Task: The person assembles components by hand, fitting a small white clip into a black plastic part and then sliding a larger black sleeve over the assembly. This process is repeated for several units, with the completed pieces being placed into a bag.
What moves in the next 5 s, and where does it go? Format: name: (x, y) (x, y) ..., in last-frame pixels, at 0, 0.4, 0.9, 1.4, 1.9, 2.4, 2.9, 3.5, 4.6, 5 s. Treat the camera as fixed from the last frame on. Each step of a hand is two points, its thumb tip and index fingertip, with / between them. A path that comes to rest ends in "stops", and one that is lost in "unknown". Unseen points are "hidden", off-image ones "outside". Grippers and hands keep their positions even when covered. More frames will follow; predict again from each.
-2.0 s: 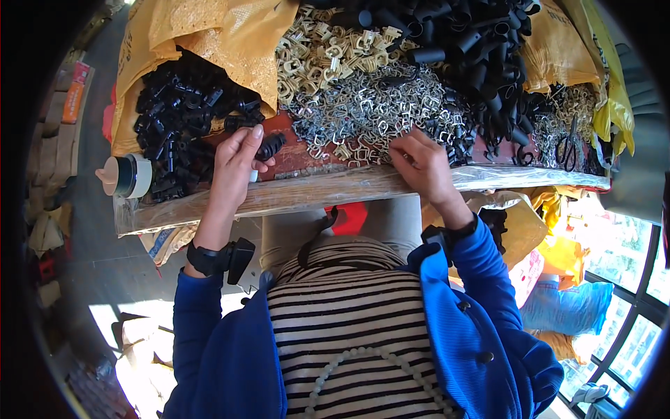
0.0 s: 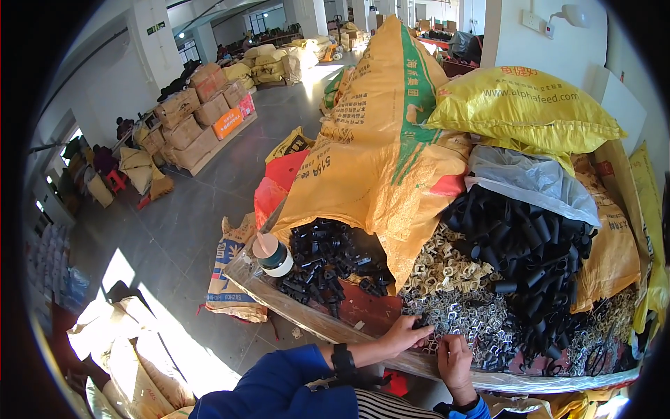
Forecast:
glossy black plastic part: (420, 324) (417, 333) (411, 350) (416, 354) (421, 357) (425, 361) (426, 343) (447, 330) stops
left hand: (435, 331)/(431, 335) (428, 340)/(424, 345) (421, 354)/(420, 358) (423, 357)/(431, 358) (422, 361)/(429, 363) (421, 355)/(428, 357) (422, 339)/(427, 340) (438, 326)/(446, 329) (442, 330)/(450, 329) (442, 327)/(450, 325)
right hand: (444, 341)/(446, 339) (429, 353)/(431, 349) (424, 367)/(426, 364) (423, 374)/(426, 370) (424, 372)/(426, 370) (437, 368)/(440, 364) (472, 353)/(473, 355) (460, 340)/(460, 337) (455, 341)/(458, 340) (453, 338)/(456, 337)

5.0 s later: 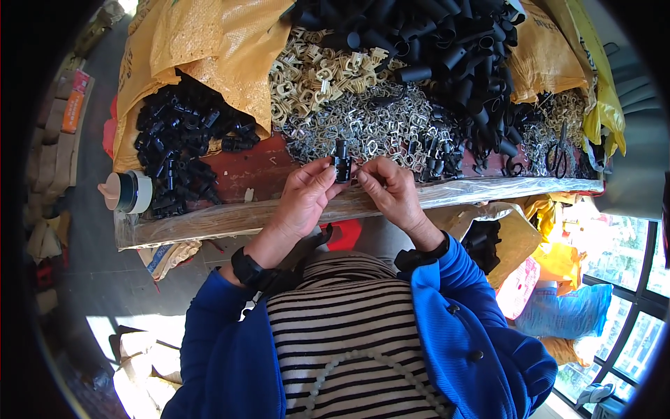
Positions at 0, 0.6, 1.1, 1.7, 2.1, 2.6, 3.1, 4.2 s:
glossy black plastic part: (341, 161) (355, 170) (354, 173) (351, 174) (341, 165) (329, 161) (332, 160) (327, 197)
off-white plastic clip: hidden hidden hidden hidden hidden hidden (373, 113) (335, 188)
left hand: (330, 169)/(342, 160) (341, 173)/(353, 168) (339, 176)/(350, 175) (342, 184)/(351, 179) (330, 176)/(340, 169) (322, 171)/(330, 164) (323, 170)/(334, 162) (314, 180)/(332, 189)
right hand: (360, 176)/(365, 173) (373, 170)/(374, 172) (363, 188)/(367, 183) (357, 186)/(362, 181) (366, 98)/(364, 82) (383, 109)/(377, 97) (387, 116)/(385, 100) (341, 200)/(331, 179)

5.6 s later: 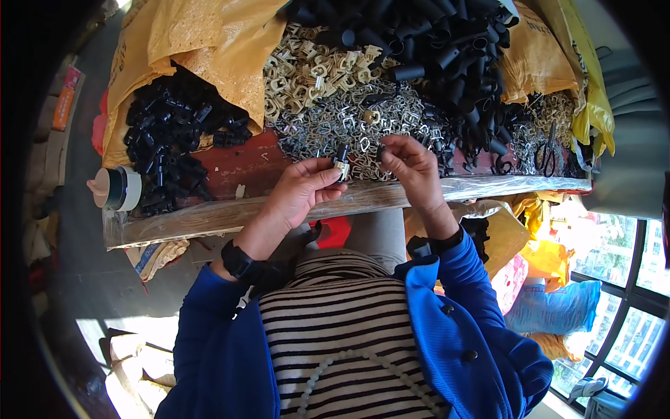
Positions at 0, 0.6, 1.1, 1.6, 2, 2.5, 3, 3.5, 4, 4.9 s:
glossy black plastic part: (341, 163) (341, 169) (353, 165) (344, 172) (330, 186) hidden hidden hidden hidden hidden
black tube sleeve: hidden hidden hidden (386, 154) (357, 178) (362, 184) (357, 186) (347, 200) (342, 196) (506, 229)
left hand: (333, 168)/(339, 166) (333, 161)/(345, 167) (344, 160)/(351, 171) (333, 170)/(339, 168) (328, 185)/(332, 179) (337, 187)/(341, 179) (340, 185)/(338, 168) (336, 193)/(328, 164) (336, 197)/(328, 162) (275, 166)/(269, 140)
right hand: (385, 155)/(384, 146) (344, 178)/(346, 160) (473, 109)/(483, 93) (394, 155)/(403, 138) (355, 180)/(369, 166) (357, 184)/(368, 174) (354, 192)/(368, 162) (349, 242)/(314, 189) (344, 231)/(315, 188) (508, 217)/(506, 218)

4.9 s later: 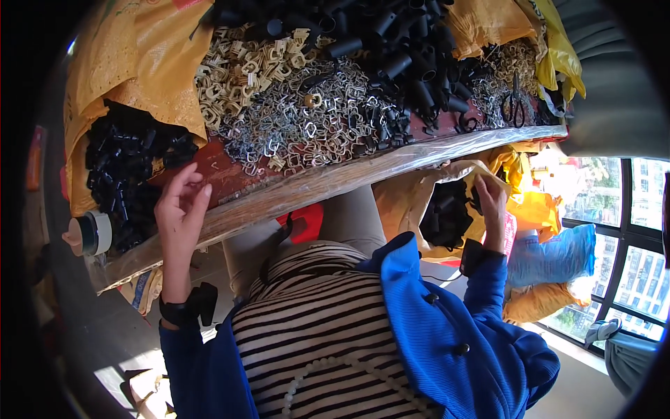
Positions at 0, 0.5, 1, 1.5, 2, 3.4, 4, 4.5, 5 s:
glossy black plastic part: hidden (187, 157) (214, 149) (311, 137) (284, 144) (237, 179) (240, 183) (240, 187) (243, 192)
left hand: (206, 187)/(198, 162) (184, 166)/(177, 149) (209, 154)/(213, 137) (304, 135)/(311, 123) (275, 144)/(289, 137) (236, 186)/(246, 171) (229, 189)/(242, 181) (226, 193)/(240, 183) (232, 200)/(246, 189)
right hand: (477, 184)/(476, 186) (380, 138)/(379, 133) (355, 117)/(360, 115) (397, 113)/(398, 104) (377, 116)/(378, 111) (299, 148)/(303, 143) (281, 160)/(283, 155) (261, 183)/(261, 179) (250, 203)/(247, 199)

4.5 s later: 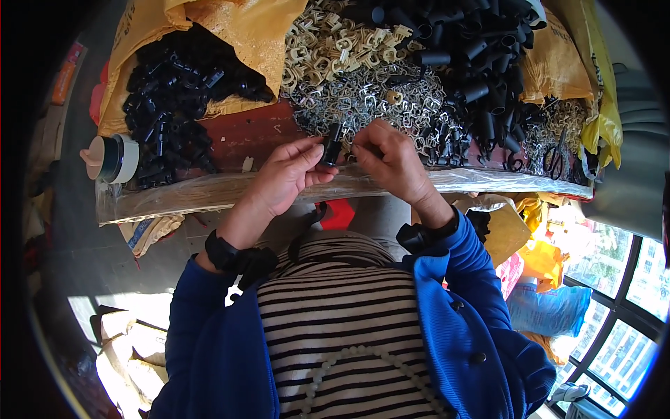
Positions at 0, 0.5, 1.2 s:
right hand: (359, 148)/(362, 145) (339, 165)/(339, 160) (406, 147)/(408, 139)

